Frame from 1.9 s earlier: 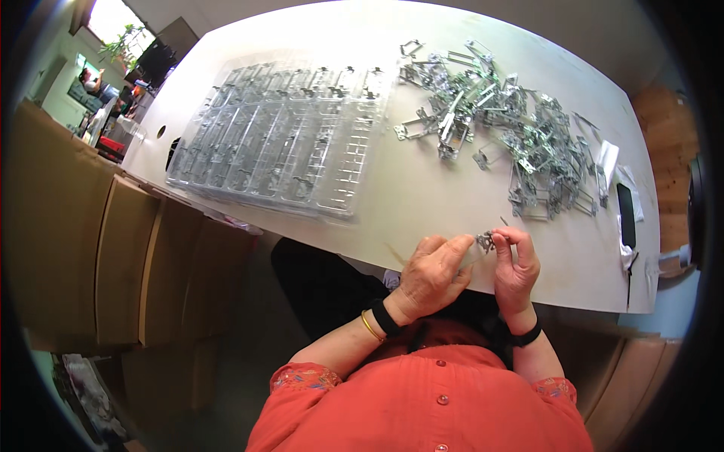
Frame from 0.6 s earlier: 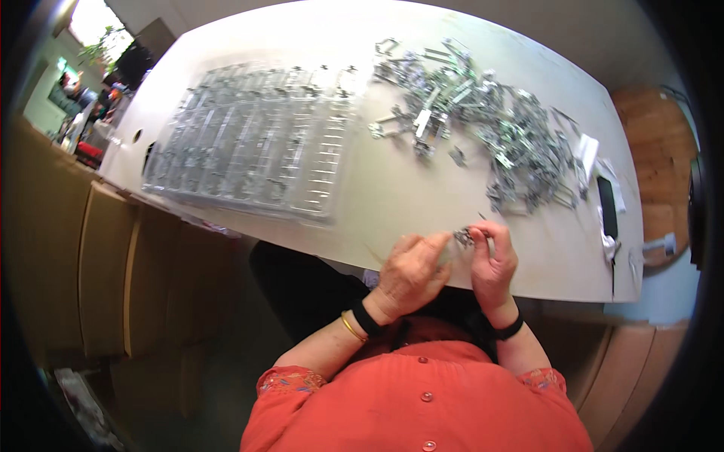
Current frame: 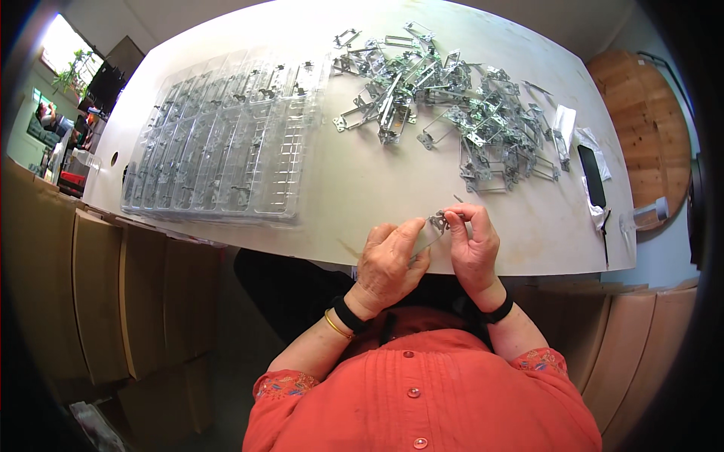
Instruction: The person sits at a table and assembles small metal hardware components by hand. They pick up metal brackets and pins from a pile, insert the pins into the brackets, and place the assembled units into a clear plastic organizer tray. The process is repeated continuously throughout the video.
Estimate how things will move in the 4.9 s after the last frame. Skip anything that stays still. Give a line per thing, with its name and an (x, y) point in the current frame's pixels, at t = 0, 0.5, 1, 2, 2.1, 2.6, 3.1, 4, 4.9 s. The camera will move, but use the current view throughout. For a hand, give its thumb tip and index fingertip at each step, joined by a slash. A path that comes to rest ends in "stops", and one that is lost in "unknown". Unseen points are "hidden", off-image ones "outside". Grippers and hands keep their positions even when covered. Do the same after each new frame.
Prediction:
metal wire bracket: (430, 231) (428, 233) (427, 234) (434, 228) (436, 226) (419, 215) (419, 210) (406, 214) (400, 209)
small metal pin: (446, 216) (444, 215) (443, 214) (449, 213) (451, 214) (463, 211) (492, 232) (510, 239) (504, 236)
left hand: (422, 249)/(422, 219) (420, 248)/(421, 219) (421, 248)/(422, 219) (423, 234)/(419, 219) (418, 230)/(419, 222) (407, 226)/(410, 215) (436, 238)/(426, 207) (443, 253)/(438, 233) (432, 247)/(425, 228)
right hand: (448, 215)/(454, 214) (447, 215)/(455, 214) (447, 216)/(454, 215) (459, 210)/(458, 210) (459, 210)/(459, 210) (473, 210)/(472, 208) (501, 225)/(500, 228) (515, 242)/(516, 237) (511, 240)/(510, 234)

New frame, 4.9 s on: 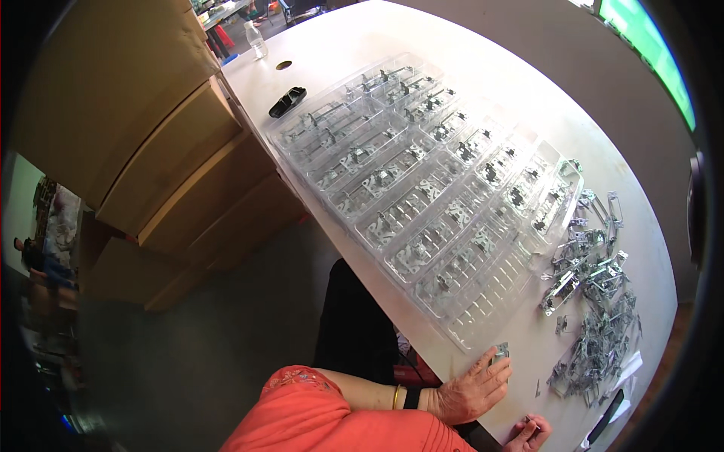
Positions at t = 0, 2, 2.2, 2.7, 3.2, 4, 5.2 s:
metal wire bracket: (500, 355) (526, 381) (535, 381) (518, 369) (512, 358) stops
left hand: (493, 399)/(502, 383) (501, 397)/(500, 396) (504, 400)/(507, 395) (489, 385)/(497, 380) stops
right hand: (529, 424)/(533, 420) (534, 406)/(531, 407) (533, 409)/(530, 409) (525, 410)/(526, 408) stops

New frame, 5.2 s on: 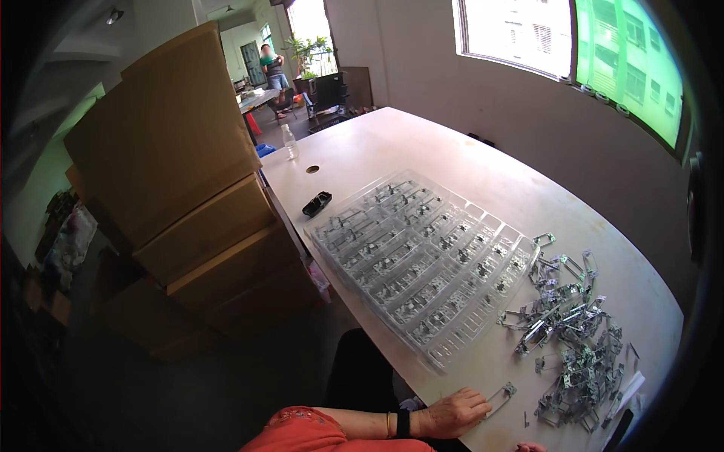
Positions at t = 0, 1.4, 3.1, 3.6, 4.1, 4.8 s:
metal wire bracket: (499, 400) (500, 403) (508, 427) (457, 317) (355, 236) (413, 256)
left hand: (479, 417)/(488, 408) (475, 418)/(486, 411) (485, 427)/(492, 421) (422, 336)/(424, 324) (343, 259)/(339, 252) (401, 267)/(398, 262)

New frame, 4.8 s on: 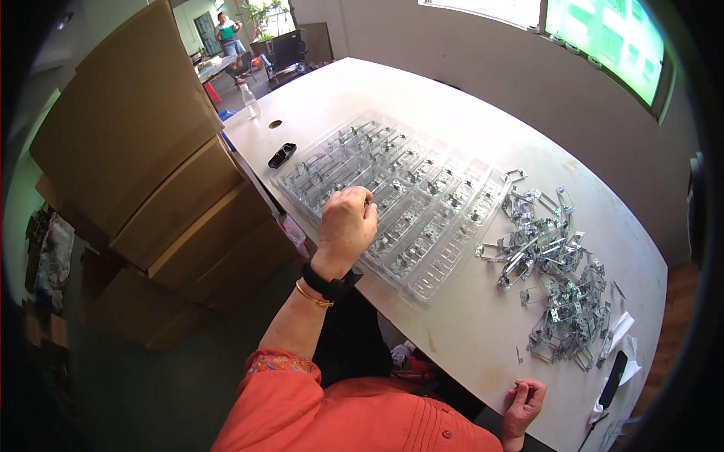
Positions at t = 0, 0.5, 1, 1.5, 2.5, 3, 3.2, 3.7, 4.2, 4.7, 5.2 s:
metal wire bracket: (382, 192) (390, 199) (367, 198) (383, 204) (384, 208) hidden hidden hidden hidden hidden hidden
left hand: (371, 204)/(368, 199) (377, 209)/(373, 202) (346, 210)/(355, 201) (365, 222)/(367, 219) (363, 220)/(370, 213) (411, 265)/(419, 247) (466, 362)/(478, 348) (477, 362)/(479, 354) (478, 355)/(480, 349) (476, 353)/(477, 349) (484, 346)/(485, 339)

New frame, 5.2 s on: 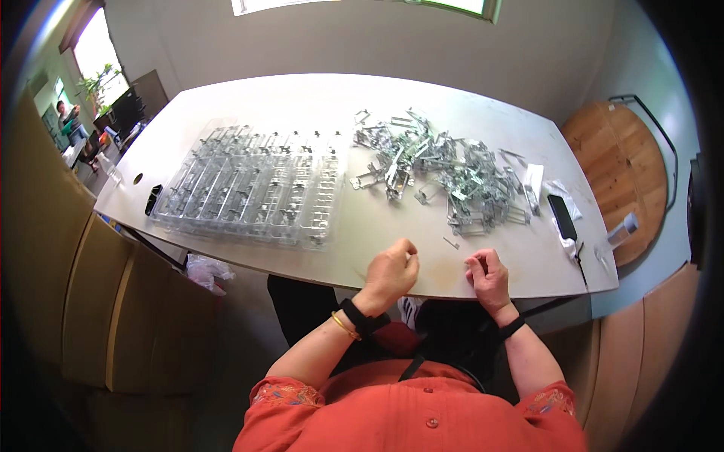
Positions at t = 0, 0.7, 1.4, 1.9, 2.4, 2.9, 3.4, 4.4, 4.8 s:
metal wire bracket: (394, 177) (394, 177) (394, 177) (394, 177) (399, 163) (403, 168) (405, 174) (398, 184) (397, 191)
left hand: (415, 256)/(412, 251) (403, 197)/(383, 181) (400, 203)/(390, 197) (399, 192)/(396, 191) (405, 191)/(403, 188) (406, 194)/(404, 191) (397, 192)/(393, 202) (380, 201)/(378, 212) (376, 204)/(374, 211)

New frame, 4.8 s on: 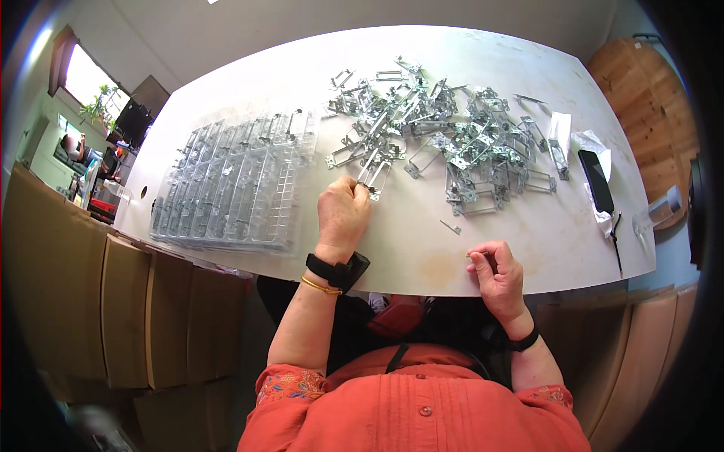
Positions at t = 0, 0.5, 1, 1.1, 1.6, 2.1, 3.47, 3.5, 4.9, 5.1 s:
metal wire bracket: (371, 171) (376, 159) (378, 167) (376, 168) (386, 175) (411, 203) (441, 238) (441, 238) (442, 260) (443, 263)
small metal pin: (468, 255) (467, 254) (468, 255) (467, 254) (467, 255) (451, 255) hidden hidden hidden hidden
left hand: (358, 184)/(359, 191) (361, 182)/(367, 188) (363, 180)/(369, 185) (363, 180)/(368, 185) (373, 191)/(377, 194) (396, 224)/(400, 224) (416, 259)/(416, 254) (415, 260)/(415, 255) (413, 277)/(415, 270) (416, 278)/(417, 271)
right hand: (473, 254)/(478, 253) (472, 255)/(477, 253) (473, 255)/(477, 253) (472, 254)/(477, 252) (473, 254)/(476, 253) (444, 260)/(443, 255) (445, 262)/(450, 261) (445, 263)/(450, 261) (448, 276)/(458, 264) (451, 274)/(461, 262)

